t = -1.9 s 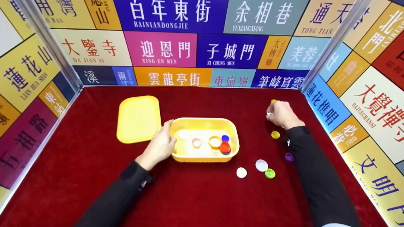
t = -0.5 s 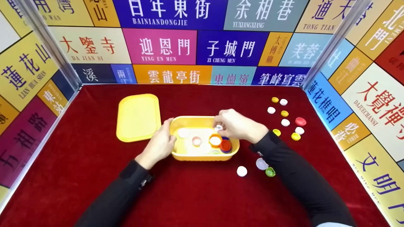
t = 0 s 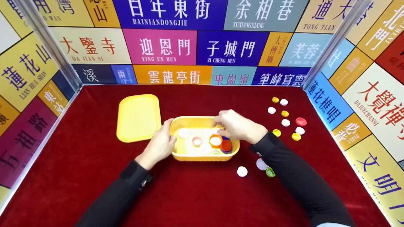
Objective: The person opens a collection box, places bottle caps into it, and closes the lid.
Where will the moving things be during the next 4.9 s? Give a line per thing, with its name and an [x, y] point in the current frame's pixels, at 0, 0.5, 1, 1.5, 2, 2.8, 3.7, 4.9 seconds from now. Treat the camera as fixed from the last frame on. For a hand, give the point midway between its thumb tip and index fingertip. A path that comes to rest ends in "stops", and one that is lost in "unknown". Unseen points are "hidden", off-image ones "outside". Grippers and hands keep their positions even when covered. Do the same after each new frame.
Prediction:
white bottle cap: [271, 110] [271, 110] [271, 110] hidden hidden [268, 110] [247, 106] [208, 133]
right hand: [219, 127] [220, 123] [229, 109] [250, 102] [266, 105] [270, 108] [247, 103] [212, 132]

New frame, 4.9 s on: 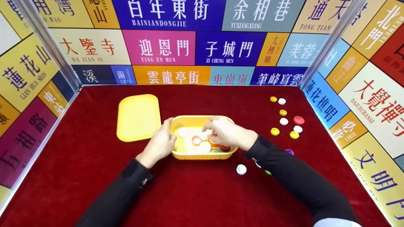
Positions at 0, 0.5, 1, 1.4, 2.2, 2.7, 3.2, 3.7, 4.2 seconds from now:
white bottle cap: [282, 101] [282, 101] [282, 101] [282, 101] [280, 101] [279, 101] [278, 105] [267, 101] [236, 106]
right hand: [211, 131] [213, 131] [214, 128] [226, 112] [274, 92] [281, 99] [281, 102] [269, 98] [238, 103]

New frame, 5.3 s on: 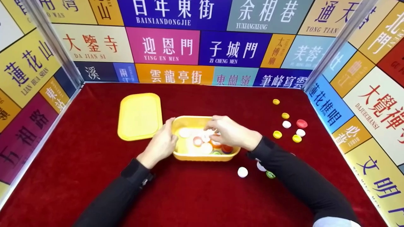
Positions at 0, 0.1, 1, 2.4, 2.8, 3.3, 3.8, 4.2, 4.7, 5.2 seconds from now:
yellow bottle cap: [276, 102] [276, 102] [276, 102] hidden [271, 106] [264, 104] [248, 109] [233, 118] [219, 139] [217, 148]
right hand: [211, 131] [212, 131] [227, 110] [273, 102] [271, 103] [264, 102] [249, 107] [232, 118] [219, 139] [221, 138]

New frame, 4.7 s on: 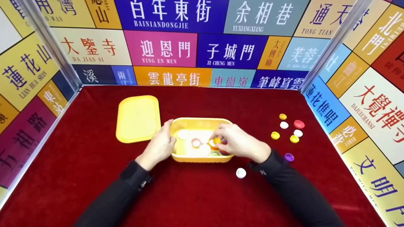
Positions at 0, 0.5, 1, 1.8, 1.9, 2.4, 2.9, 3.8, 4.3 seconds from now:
yellow bottle cap: [217, 141] [215, 149] stops
red bottle cap: [299, 124] [299, 124] [299, 124] [299, 124] [299, 124] [297, 123] [296, 122] [285, 115] [261, 115]
right hand: [217, 140] [219, 140] [226, 134] [260, 112] [267, 111] [294, 114] [295, 120] [282, 111] [260, 112]

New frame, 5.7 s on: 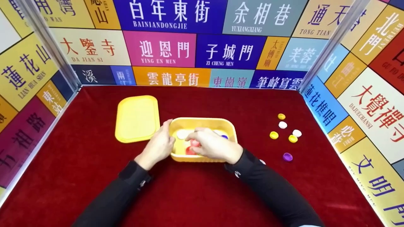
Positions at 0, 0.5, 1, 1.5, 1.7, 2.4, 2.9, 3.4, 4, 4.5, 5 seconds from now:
yellow bottle cap: [282, 117] [282, 117] [282, 117] [282, 117] [281, 116] [280, 114] [280, 113] [278, 114] [266, 110] [245, 112] [230, 125]
right hand: [193, 142] [196, 138] [207, 128] [237, 106] [252, 101] [279, 107] [282, 113] [280, 113] [268, 108] [245, 110] [229, 124]

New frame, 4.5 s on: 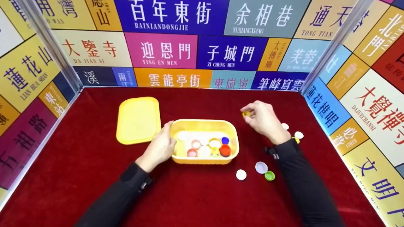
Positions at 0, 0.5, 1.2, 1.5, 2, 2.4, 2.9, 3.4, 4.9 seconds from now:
yellow bottle cap: [246, 113] [231, 127] [225, 139] stops
white bottle cap: [285, 127] [285, 127] [285, 127] [285, 127] [285, 127] [284, 126] [283, 126] [281, 126] [234, 123]
right hand: [247, 112] [231, 125] [226, 133] [228, 131] [240, 120] [260, 113] [277, 118] [281, 122] [233, 119]

